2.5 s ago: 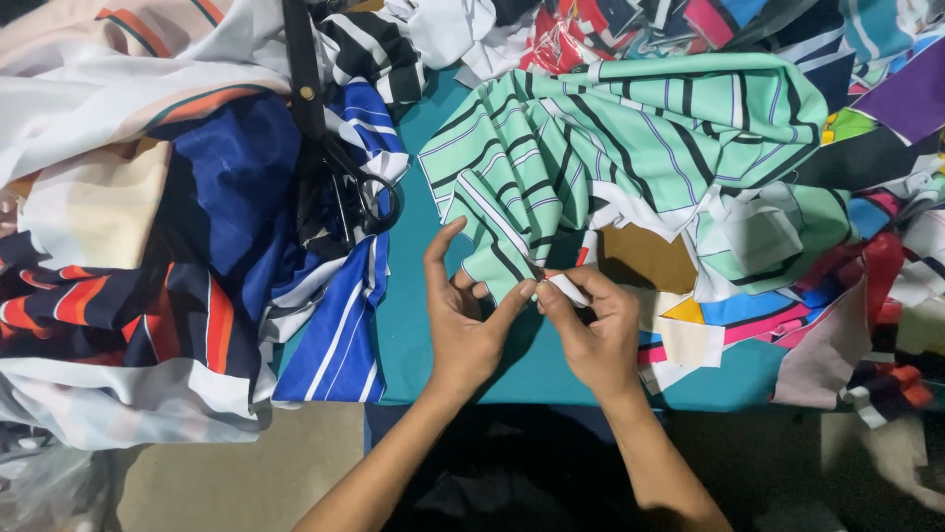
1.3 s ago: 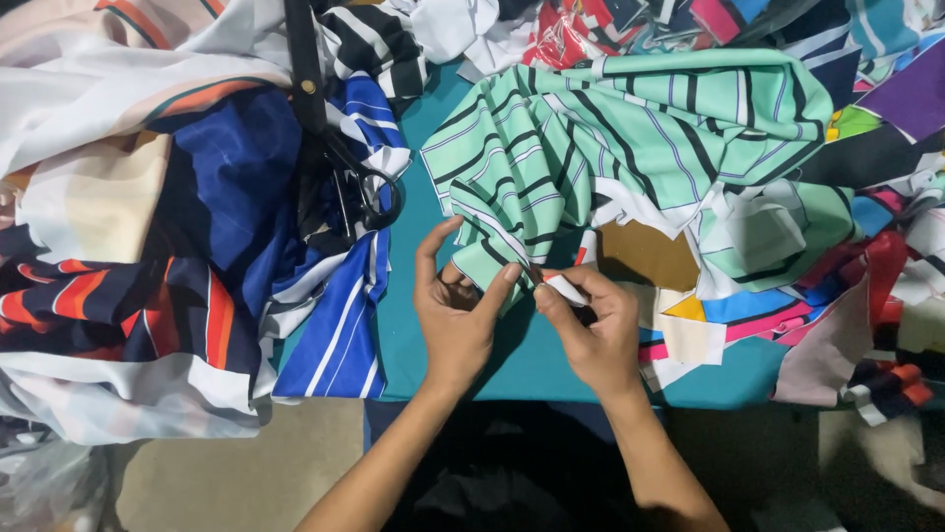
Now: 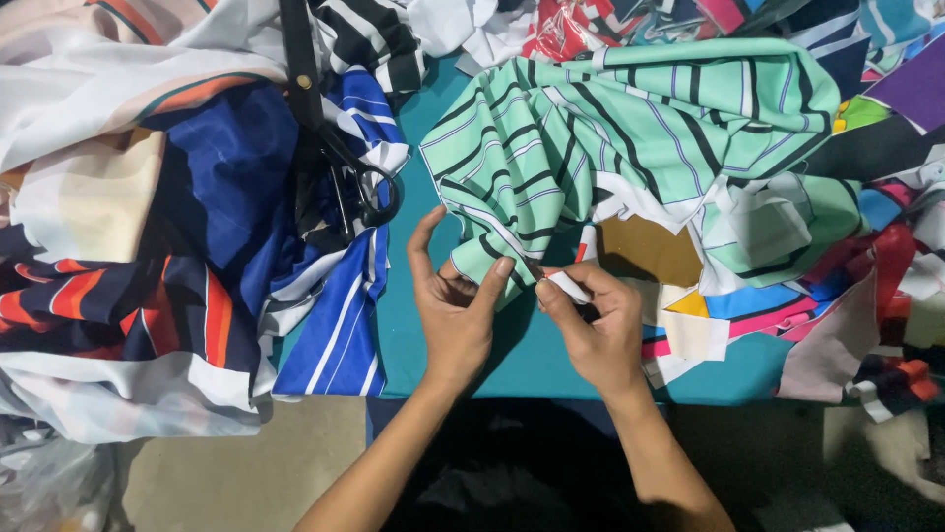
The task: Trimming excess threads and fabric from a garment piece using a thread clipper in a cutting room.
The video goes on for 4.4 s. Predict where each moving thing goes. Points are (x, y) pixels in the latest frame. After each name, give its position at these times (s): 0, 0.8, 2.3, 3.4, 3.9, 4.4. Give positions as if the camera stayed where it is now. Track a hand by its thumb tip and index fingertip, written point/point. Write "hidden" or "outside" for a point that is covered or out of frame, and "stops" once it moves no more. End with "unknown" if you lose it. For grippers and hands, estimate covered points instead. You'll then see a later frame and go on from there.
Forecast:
left hand: (516, 275)/(441, 216) (529, 274)/(444, 205) (505, 271)/(465, 225) (530, 281)/(471, 217) (532, 284)/(480, 222) (537, 286)/(483, 217)

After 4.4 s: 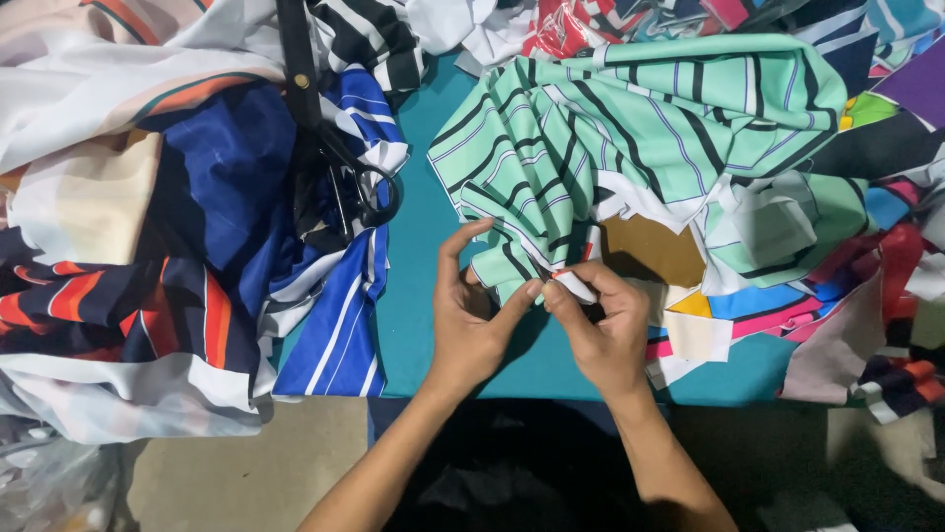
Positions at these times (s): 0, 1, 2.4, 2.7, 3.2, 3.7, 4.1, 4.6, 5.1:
left hand: (540, 287)/(486, 217) (518, 278)/(463, 225) (552, 299)/(487, 216) (551, 296)/(505, 223) (544, 296)/(512, 232) (549, 297)/(522, 236) (551, 302)/(521, 237) (553, 299)/(528, 235) (555, 295)/(518, 224)
right hand: (543, 280)/(545, 287) (540, 284)/(543, 282) (564, 282)/(564, 308) (564, 285)/(563, 309) (563, 285)/(564, 309) (561, 288)/(563, 312) (561, 287)/(563, 311) (562, 285)/(562, 307) (567, 279)/(564, 294)

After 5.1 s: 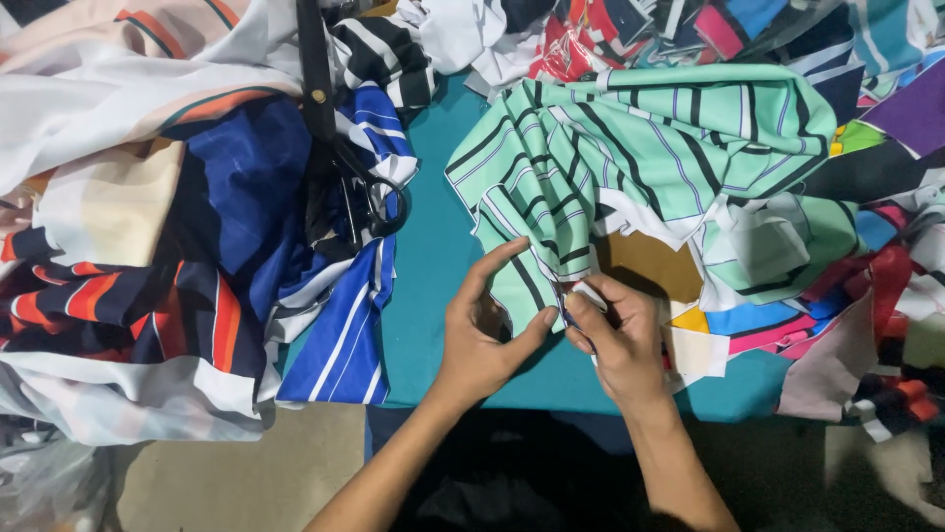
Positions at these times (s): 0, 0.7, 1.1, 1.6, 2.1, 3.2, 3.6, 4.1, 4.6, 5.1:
left hand: (555, 307)/(521, 238) (519, 284)/(495, 252) (522, 285)/(497, 249) (530, 286)/(502, 246) (531, 289)/(500, 249) (534, 291)/(502, 243) (535, 294)/(503, 245) (534, 294)/(506, 244) (536, 300)/(510, 251) (537, 304)/(512, 254)
right hand: (567, 292)/(564, 306) (553, 300)/(548, 308) (556, 300)/(553, 304) (558, 303)/(557, 301) (555, 303)/(558, 295) (554, 304)/(556, 298) (554, 303)/(555, 299) (554, 304)/(556, 296) (559, 310)/(562, 301) (559, 310)/(560, 304)

